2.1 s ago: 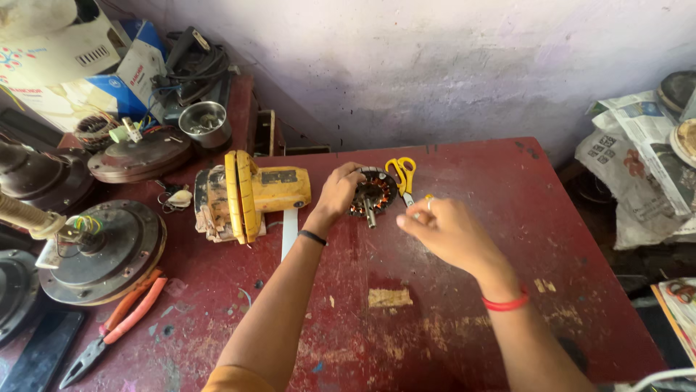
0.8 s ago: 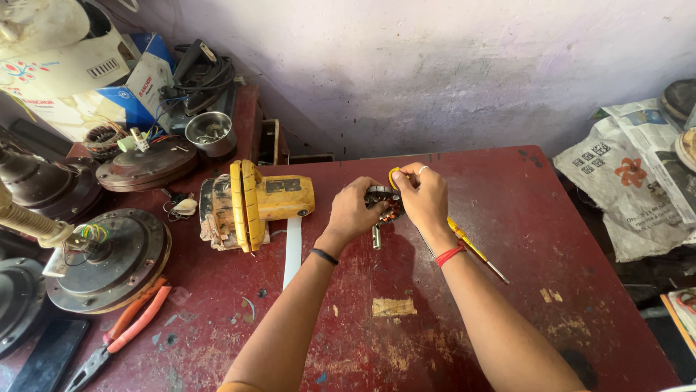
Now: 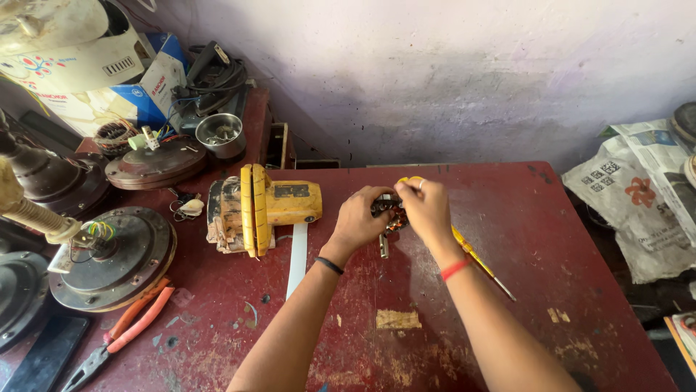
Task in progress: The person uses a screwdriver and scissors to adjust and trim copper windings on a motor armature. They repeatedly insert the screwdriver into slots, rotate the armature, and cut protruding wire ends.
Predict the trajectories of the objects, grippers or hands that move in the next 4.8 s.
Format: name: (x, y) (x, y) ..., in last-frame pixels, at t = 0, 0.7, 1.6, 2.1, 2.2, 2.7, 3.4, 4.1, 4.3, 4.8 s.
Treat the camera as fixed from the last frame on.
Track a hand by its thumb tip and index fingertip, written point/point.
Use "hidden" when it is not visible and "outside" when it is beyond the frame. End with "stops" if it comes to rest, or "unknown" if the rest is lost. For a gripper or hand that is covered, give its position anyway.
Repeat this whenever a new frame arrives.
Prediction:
black motor armature with copper windings: (388, 213) (389, 205) (392, 212) (389, 209) (388, 210) (388, 210) (388, 212) (393, 220) (390, 237) (384, 248)
yellow-handled screwdriver: (478, 259) (478, 259) (478, 259) (464, 244) (465, 247) (470, 173) (446, 197) (466, 165) (454, 177) (436, 195)
left hand: (389, 212)/(389, 191) (384, 210)/(386, 189) (389, 206)/(381, 199) (383, 200)/(373, 194) (382, 199)/(378, 187) (381, 203)/(388, 188) (384, 204)/(384, 187) (396, 228)/(392, 201) (383, 245)/(385, 221) (383, 255)/(377, 240)
right hand: (399, 186)/(399, 185) (392, 208)/(391, 207) (375, 316)/(372, 319) (458, 254)/(465, 235) (474, 265)/(483, 245) (429, 187)/(426, 192) (408, 198)/(407, 198) (440, 174)/(432, 180) (424, 196)/(421, 196) (402, 223)/(404, 220)

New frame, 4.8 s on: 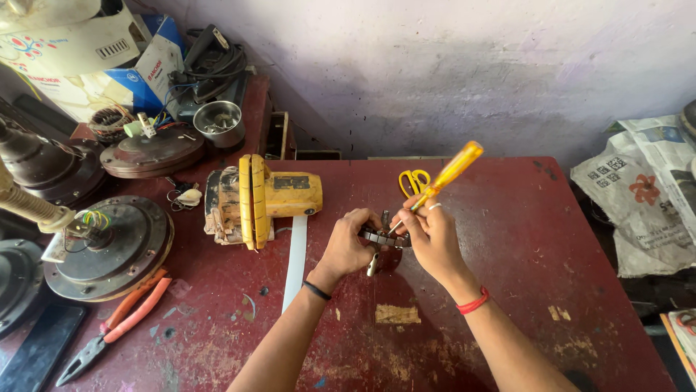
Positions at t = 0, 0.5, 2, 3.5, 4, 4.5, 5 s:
black motor armature with copper windings: (384, 237) (387, 239) (374, 184) (375, 188) (373, 188) (379, 188) (379, 181)
yellow-handled screwdriver: (439, 183) (401, 164) (441, 183) (403, 173) stops
left hand: (382, 244)/(377, 229) (379, 246)/(377, 232) (370, 166)/(370, 155) (361, 169)/(374, 159) (363, 170)/(374, 159) (363, 172)/(372, 162) (359, 170)/(367, 160)
right hand: (403, 212)/(404, 209) (385, 203)/(391, 192) (455, 209)/(461, 207) (373, 179)/(375, 183) (369, 191)/(368, 193) (377, 229)/(380, 229) (364, 196)/(370, 182)

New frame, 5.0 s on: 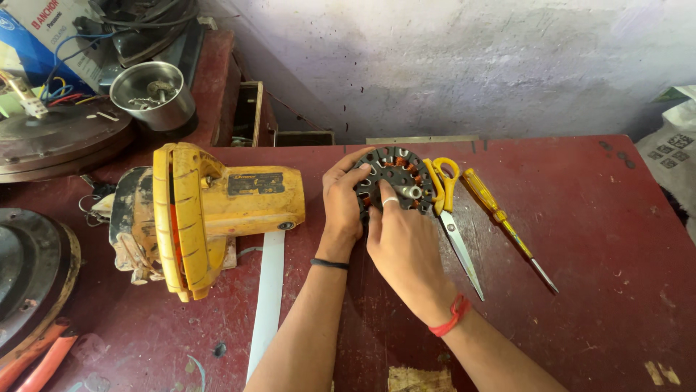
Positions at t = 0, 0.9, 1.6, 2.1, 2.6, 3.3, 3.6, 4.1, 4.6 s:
black motor armature with copper windings: (395, 183) (385, 191) (396, 196) (393, 200) (407, 193) (395, 197) (408, 196) (399, 197) (407, 197)
thin copper wire strand: hidden hidden hidden (340, 326) (366, 311) (402, 289) (409, 294) (421, 303) (431, 310)
left hand: (364, 166)/(376, 149) (370, 166)/(377, 150) (384, 169)/(397, 153) (387, 169)/(396, 153) (388, 166)/(393, 152) (390, 166)/(395, 150) (391, 166)/(395, 152) (396, 174)/(403, 158) (400, 181)/(402, 159)
right hand: (375, 210)/(384, 187) (392, 209)/(394, 178) (420, 185)/(414, 170) (398, 191)/(404, 183) (391, 362)/(395, 370) (411, 191)/(401, 186) (334, 388)/(362, 383) (417, 193)/(408, 181) (453, 230)/(441, 224)

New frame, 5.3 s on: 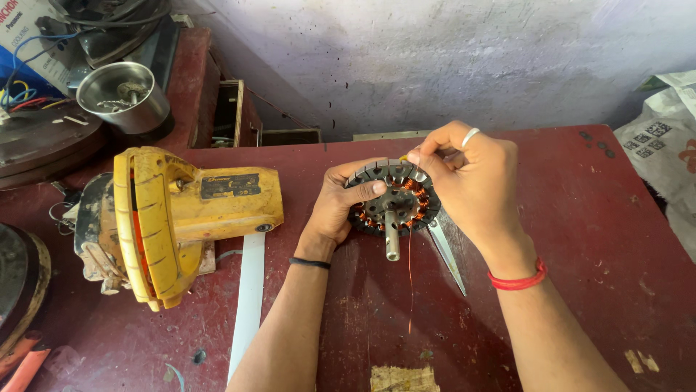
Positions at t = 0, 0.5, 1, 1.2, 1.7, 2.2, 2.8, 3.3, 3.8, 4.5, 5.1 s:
thin copper wire strand: (411, 285) (401, 292) (394, 315) (385, 319) (385, 317) (385, 317) (377, 317) (398, 333) (406, 299) (414, 289) (413, 289)
left hand: (385, 186)/(389, 164) (385, 187)/(391, 166) (384, 191)/(388, 160) (383, 190)/(390, 149) (380, 191)/(392, 173) (379, 188)/(391, 164) (376, 189)/(390, 173) (376, 189)/(389, 165) (377, 184)/(380, 168) stops
right hand: (414, 148)/(419, 150) (418, 153)/(410, 147) (395, 182)/(397, 158) (396, 191)/(398, 169) (403, 196)/(395, 170) (401, 189)/(400, 147) (399, 201)/(408, 199) (392, 259)/(397, 262) (398, 235)/(401, 229) (419, 233)/(420, 233) (420, 231)/(421, 229)

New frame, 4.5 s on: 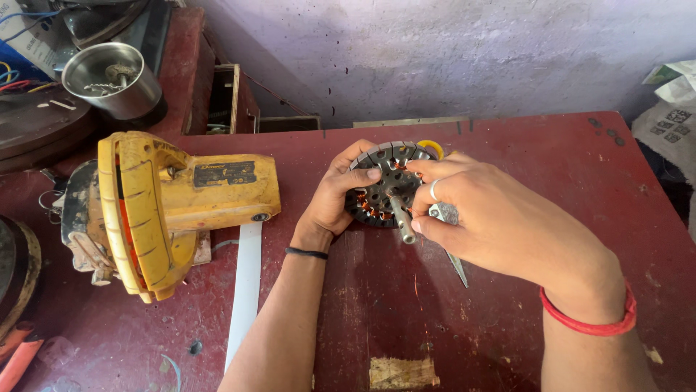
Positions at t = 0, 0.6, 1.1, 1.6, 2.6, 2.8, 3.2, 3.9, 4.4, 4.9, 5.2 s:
thin copper wire strand: (415, 283) (415, 283) (366, 230) (363, 255) (374, 290) (372, 287) (374, 288) (398, 322) (416, 295) (406, 299) (401, 303)
right hand: (422, 225)/(423, 225) (423, 223)/(424, 220) (351, 317)/(344, 298) outside (406, 166)/(402, 161) (407, 172)/(402, 162) (412, 218)/(406, 220) (413, 181)/(397, 172) (444, 199)/(435, 187) (429, 144)/(419, 132) (414, 149)/(410, 134)

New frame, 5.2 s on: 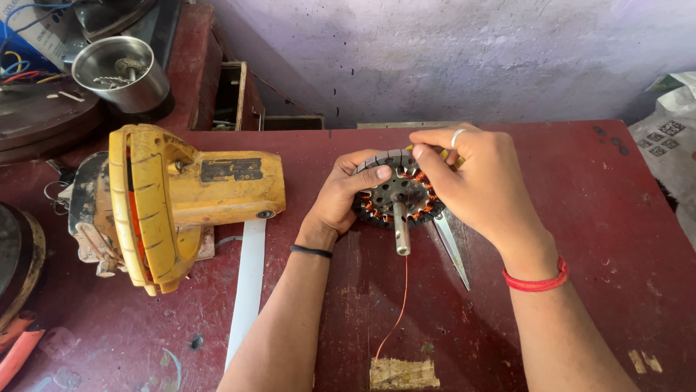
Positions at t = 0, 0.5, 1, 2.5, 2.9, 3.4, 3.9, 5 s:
black motor armature with copper windings: (396, 191) (396, 189) (398, 189) (396, 189) (403, 213) (408, 213) (406, 211) (402, 214)
thin copper wire strand: (405, 299) (390, 295) (398, 295) (431, 304) (430, 304) (414, 311) (419, 312) hidden
left hand: (387, 171)/(398, 161) (387, 169)/(395, 153) (387, 167)/(396, 145) (384, 174)/(402, 161) (399, 189)/(411, 182) (398, 191)/(414, 160) (399, 185)/(414, 160) (383, 184)/(403, 167)
right hand: (420, 149)/(417, 135) (400, 176)/(402, 140) (392, 175)/(403, 136) (433, 189)/(418, 172) (429, 200)/(424, 190) (438, 191)/(431, 179) (425, 197)/(430, 193) outside

